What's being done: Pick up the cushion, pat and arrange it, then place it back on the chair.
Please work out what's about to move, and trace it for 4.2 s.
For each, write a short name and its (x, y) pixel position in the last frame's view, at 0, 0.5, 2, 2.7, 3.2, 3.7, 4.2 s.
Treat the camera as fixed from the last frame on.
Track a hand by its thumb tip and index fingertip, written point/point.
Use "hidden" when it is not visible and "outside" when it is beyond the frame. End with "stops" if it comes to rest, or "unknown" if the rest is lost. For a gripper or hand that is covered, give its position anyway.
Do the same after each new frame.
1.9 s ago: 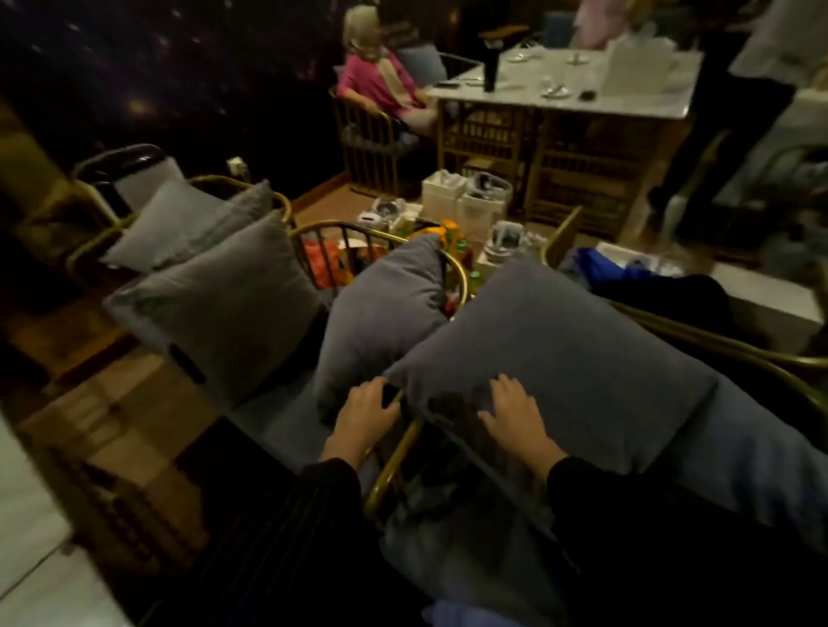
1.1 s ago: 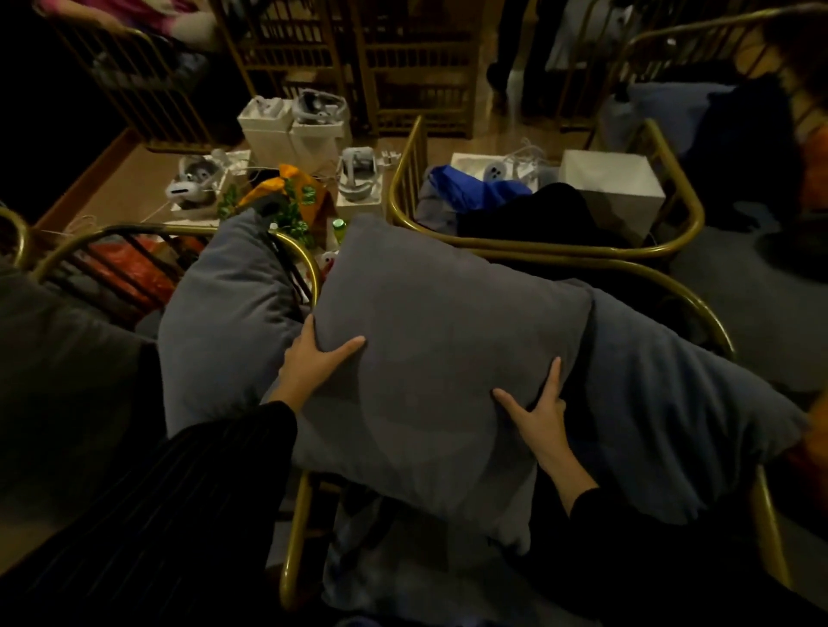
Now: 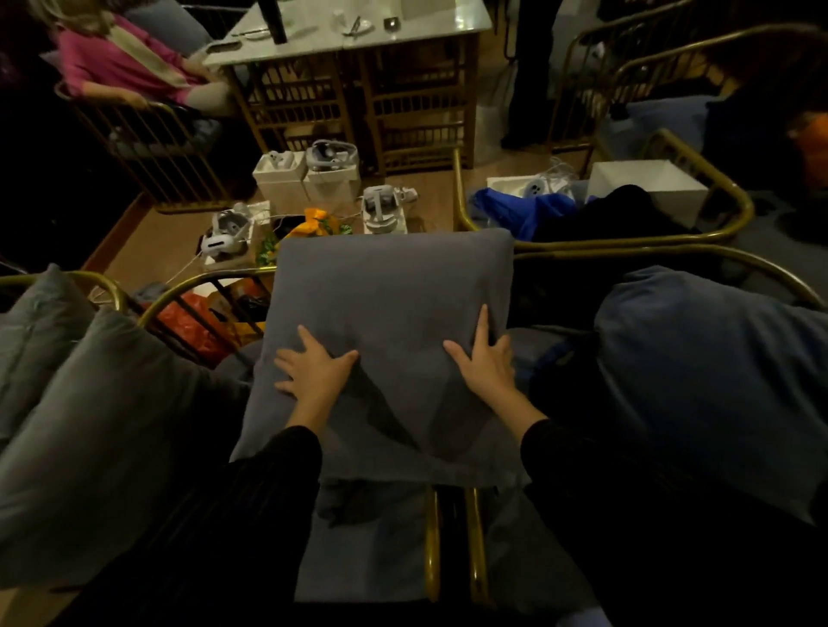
blue-gray velvet cushion: (388, 356) (362, 352) stops
blue-gray velvet cushion: (718, 381) (718, 381) (740, 375) (656, 271) (651, 277) (676, 275) (671, 289)
left hand: (355, 350)/(296, 328) (560, 373)/(550, 343) (604, 375)/(593, 365) (577, 325)/(567, 310) (576, 290)/(539, 310) (589, 320)/(572, 323) (400, 299)/(380, 283)
right hand: (448, 338)/(490, 306) (653, 394)/(677, 383) (823, 419)/outside (716, 302)/(737, 271) (709, 281)/(723, 272) (695, 327)/(705, 327) (490, 322)/(513, 315)

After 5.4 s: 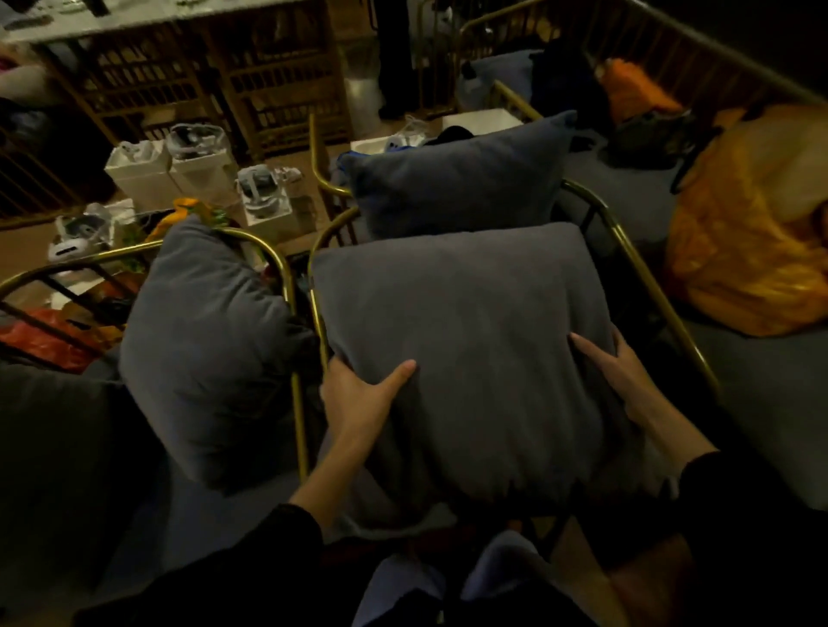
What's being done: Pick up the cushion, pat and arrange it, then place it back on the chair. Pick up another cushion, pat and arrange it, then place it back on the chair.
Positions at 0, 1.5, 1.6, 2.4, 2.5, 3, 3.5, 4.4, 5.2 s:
blue-gray velvet cushion: (466, 368) (497, 369) (495, 368) (503, 359) stops
blue-gray velvet cushion: (213, 349) (213, 349) (213, 349) (213, 349) (213, 349) (47, 333) (138, 322) (175, 278) (344, 344)
left hand: (416, 357)/(347, 347) (468, 394)/(408, 384) (470, 392)/(411, 380) (398, 366)/(399, 354) (336, 362)/(340, 351) (145, 393)/(131, 400) (154, 375)/(172, 399) (189, 293)/(176, 298) (296, 355)/(283, 328)
right hand: (571, 334)/(598, 320) (565, 359)/(589, 352) (563, 358)/(587, 337) (466, 340)/(472, 321) (403, 330)/(408, 308) (195, 319)/(240, 280) (219, 322)/(258, 277) (388, 276)/(388, 269) (438, 332)/(470, 320)

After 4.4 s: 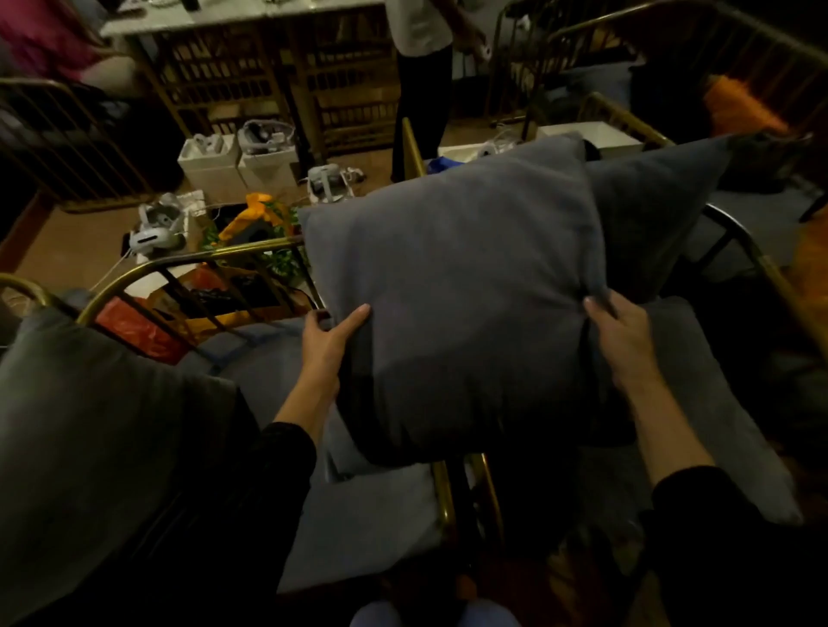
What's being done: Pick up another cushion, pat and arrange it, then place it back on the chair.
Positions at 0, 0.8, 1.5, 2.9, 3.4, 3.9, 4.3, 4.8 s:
blue-gray velvet cushion: (466, 304) (561, 369) hidden (360, 342) stops
light gray cushion: (97, 446) (97, 446) (117, 456) (268, 436) (270, 433) (295, 444) (281, 451) (269, 449)
left hand: (369, 304)/(339, 307) (461, 376)/(438, 344) (37, 474)/outside (183, 400)/(160, 379) (180, 440)/(156, 441) (197, 426)/(178, 414) (190, 457)/(170, 450) (226, 434)/(223, 405)
right hand: (581, 302)/(576, 294) (613, 363)/(646, 352) (102, 425)/(147, 392) (285, 347)/(288, 358) (288, 368)/(332, 361) (326, 415)/(365, 419) (314, 432)/(357, 423) (314, 441)/(342, 433)

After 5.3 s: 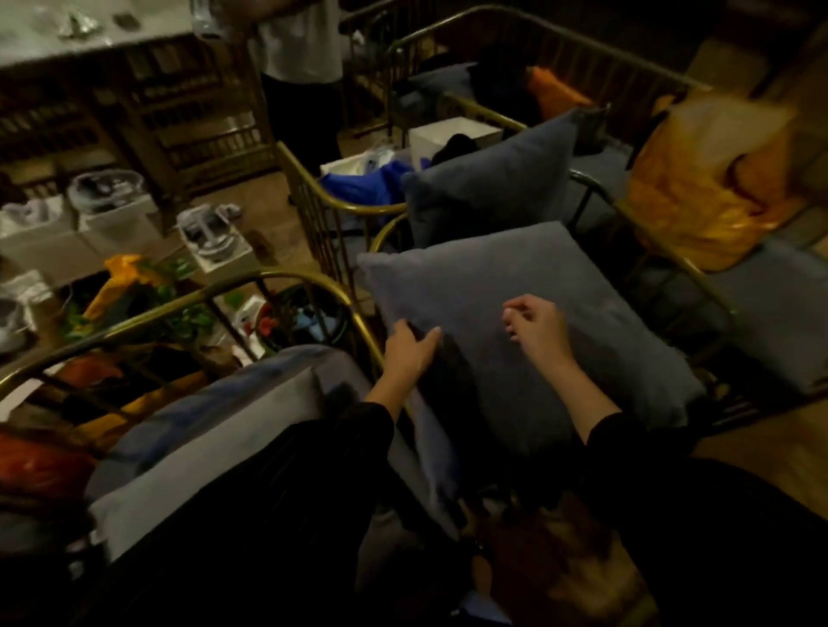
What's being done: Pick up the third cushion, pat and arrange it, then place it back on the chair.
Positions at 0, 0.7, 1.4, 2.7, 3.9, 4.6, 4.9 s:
blue-gray velvet cushion: (498, 330) (489, 354) (212, 350) (176, 345) (194, 345) (214, 283) (214, 283)
left hand: (438, 328)/(412, 325) (456, 322)/(423, 327) (93, 441)/(74, 408) (69, 423)/(28, 425) (280, 514)/(216, 495) outside outside
right hand: (508, 315)/(503, 313) (568, 293)/(581, 308) (287, 335)/(302, 311) (226, 328)/(250, 312) (213, 424)/(242, 356) (32, 498)/(34, 472) outside

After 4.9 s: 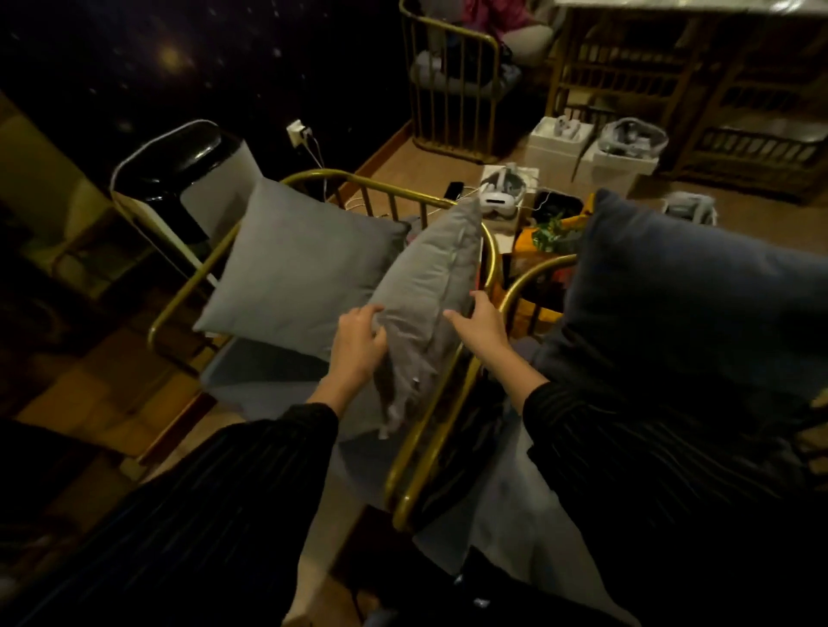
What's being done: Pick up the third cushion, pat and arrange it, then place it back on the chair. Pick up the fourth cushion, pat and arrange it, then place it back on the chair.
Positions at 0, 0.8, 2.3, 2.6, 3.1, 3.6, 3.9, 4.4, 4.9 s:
light gray cushion: (427, 304) (410, 318) (533, 383) (623, 453) (630, 455) (459, 259) stops
light gray cushion: (300, 269) (300, 269) (300, 269) (300, 269) (300, 269) (300, 269) (304, 270) (321, 282) (384, 213)
left hand: (381, 328)/(378, 314) (365, 306)/(367, 312) (470, 315)/(471, 310) (580, 398)/(544, 366) (506, 353)/(504, 352) (272, 261)/(266, 250) (268, 250)/(241, 233) (275, 243)/(258, 237) (319, 203)/(306, 184)
right hand: (443, 308)/(467, 296) (393, 308)/(455, 288) (732, 423)/(719, 440) (805, 488)/outside (615, 388)/(677, 403) (347, 274)/(376, 272) (341, 244)/(377, 264) (361, 247)/(391, 269) (410, 204)/(447, 209)

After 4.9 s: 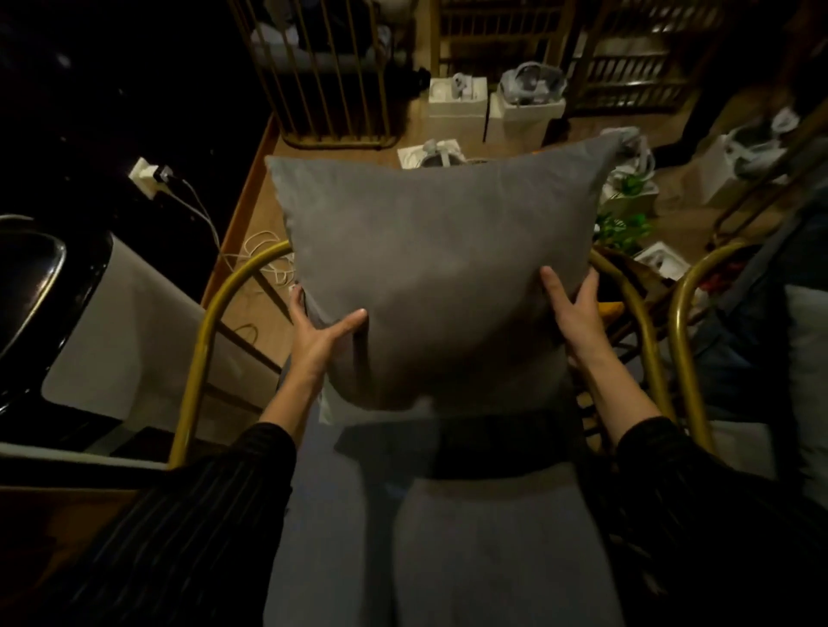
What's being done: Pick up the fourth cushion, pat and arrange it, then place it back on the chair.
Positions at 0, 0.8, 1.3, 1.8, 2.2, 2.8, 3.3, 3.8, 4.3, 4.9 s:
light gray cushion: (810, 381) (810, 381) (810, 381) (810, 381) outside outside outside (482, 529) (419, 496) (407, 517)
light gray cushion: (440, 278) (437, 290) (423, 290) (400, 280) stops
left hand: (366, 311)/(304, 280) (357, 295)/(315, 283) (408, 356)/(376, 347) outside/(814, 435) outside outside (515, 514)/(466, 439) (390, 456)/(395, 383) (395, 429)/(400, 390) (333, 524)/(271, 490)
right hand: (544, 268)/(577, 253) (522, 298)/(552, 288) (536, 344)/(550, 341) outside outside outside outside/(826, 614) (515, 615)/outside (426, 576)/(388, 590) (524, 497)/(538, 495)

